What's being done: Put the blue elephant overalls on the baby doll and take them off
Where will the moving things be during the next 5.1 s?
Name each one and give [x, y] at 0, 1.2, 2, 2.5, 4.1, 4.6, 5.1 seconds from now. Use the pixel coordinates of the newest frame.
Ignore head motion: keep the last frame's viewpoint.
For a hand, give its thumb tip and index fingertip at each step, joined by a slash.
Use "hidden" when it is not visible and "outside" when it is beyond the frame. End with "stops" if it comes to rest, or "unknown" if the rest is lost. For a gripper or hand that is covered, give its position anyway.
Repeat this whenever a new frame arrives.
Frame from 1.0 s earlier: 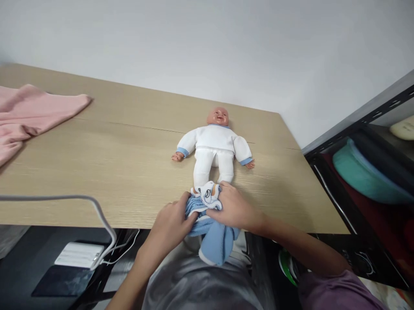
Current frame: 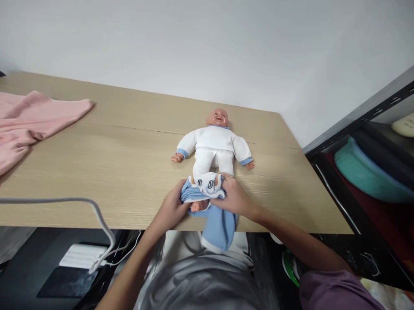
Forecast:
blue elephant overalls: [213, 207] [211, 198] [220, 187] [218, 187] [223, 175] [226, 179] [228, 196]
left hand: [194, 198]/[196, 186] [207, 157]/[202, 158] [217, 186]/[218, 183] [220, 175]/[224, 179] [225, 176]/[225, 181] [233, 189]/[237, 184] [224, 197]/[220, 189]
right hand: [209, 197]/[207, 188] [235, 198]/[229, 192] [237, 183]/[234, 183] [236, 193]/[233, 189] [245, 181]/[239, 185] [235, 182]/[238, 170] [234, 205]/[238, 198]

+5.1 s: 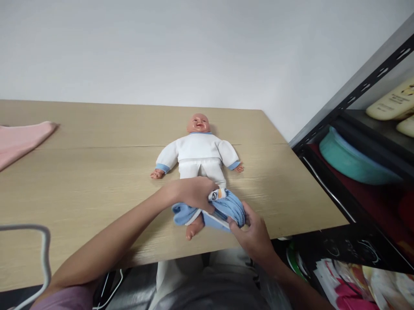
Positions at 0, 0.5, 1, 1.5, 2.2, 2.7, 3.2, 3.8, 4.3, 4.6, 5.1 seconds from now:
blue elephant overalls: [219, 209] [221, 214] [216, 212] [213, 207] [205, 202] [207, 187] [204, 181] [203, 180] [204, 176] [205, 181] [204, 181]
baby doll in white top: [199, 159] [199, 159] [199, 159] [199, 159] [199, 159] [199, 159] [199, 159] [202, 163] stops
left hand: [213, 212]/[208, 204] [218, 216]/[215, 208] [216, 211]/[218, 200] [217, 211]/[216, 208] [189, 204]/[192, 189] [191, 174]/[188, 170] [187, 157]/[183, 159] [182, 156]/[178, 161] [189, 149]/[186, 151] [185, 160]/[181, 166] [182, 158]/[181, 162]
right hand: [227, 218]/[230, 208] [236, 223]/[237, 215] [231, 221]/[233, 208] [231, 210]/[230, 200] [229, 200]/[232, 195] [222, 168]/[223, 167] [218, 160]/[220, 160] [221, 156]/[222, 158] [213, 152]/[216, 153] [222, 158]/[224, 162] [224, 159]/[224, 159]

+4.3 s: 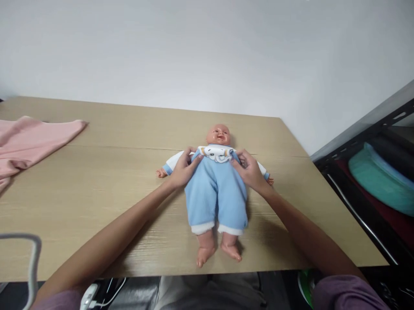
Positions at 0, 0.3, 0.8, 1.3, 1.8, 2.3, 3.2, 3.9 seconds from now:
left hand: [204, 158]/[200, 159] [199, 168]/[194, 173] [196, 166]/[194, 169] [196, 167]/[194, 167] [196, 169]/[196, 167] unknown
right hand: [229, 163]/[231, 163] [236, 169]/[238, 172] [239, 170]/[238, 169] [239, 171]/[234, 170] [239, 171]/[236, 167] [244, 169]/[240, 165] [238, 167]/[241, 173] [246, 166]/[247, 171]

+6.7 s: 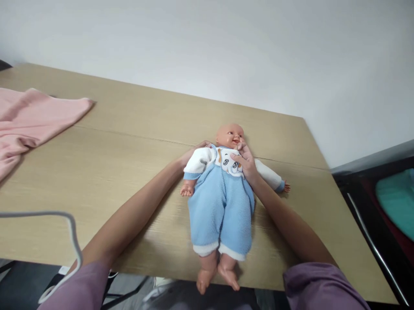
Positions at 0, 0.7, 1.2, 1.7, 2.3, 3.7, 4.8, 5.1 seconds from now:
right hand: [230, 155]/[239, 150] [231, 156]/[240, 151] [232, 156]/[239, 151] [259, 180]/[259, 169] [275, 178]/[290, 166] [262, 169]/[258, 168] unknown

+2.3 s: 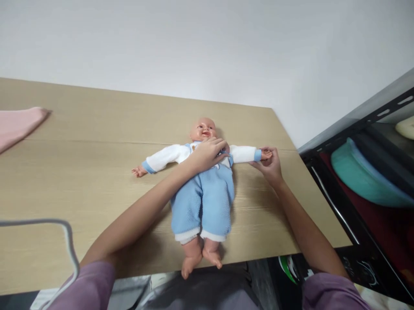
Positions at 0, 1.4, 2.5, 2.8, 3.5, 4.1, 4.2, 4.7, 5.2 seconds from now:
left hand: [229, 154]/[227, 153] [222, 154]/[222, 152] [214, 149]/[216, 143] [214, 151]/[217, 146] [215, 152]/[217, 147] [215, 149]/[217, 144] [215, 150]/[217, 145] [218, 151]/[217, 147] [217, 146]/[220, 143]
right hand: [249, 164]/[260, 151] [236, 156]/[233, 157] unknown

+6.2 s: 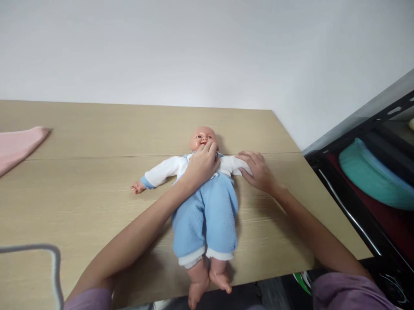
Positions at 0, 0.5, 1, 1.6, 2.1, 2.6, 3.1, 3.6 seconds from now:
blue elephant overalls: [206, 205] [206, 206] [206, 206] [206, 206] [203, 205] [193, 199] [185, 198] [180, 198]
baby doll in white top: [205, 189] [205, 189] [205, 189] [205, 188] [203, 187] [193, 181] [186, 178] [183, 178]
left hand: [216, 157]/[219, 153] [236, 184]/[231, 179] [229, 173]/[233, 166] [234, 175]/[236, 160] [222, 151]/[220, 145] [184, 131]/[191, 130] [178, 128]/[192, 133] [177, 127]/[193, 135]
right hand: [238, 173]/[234, 162] [232, 182]/[236, 182] [228, 180]/[226, 181] [249, 174]/[252, 163] [225, 178]/[223, 170] [207, 161]/[204, 159] [199, 177]/[195, 181] [198, 174]/[198, 176]

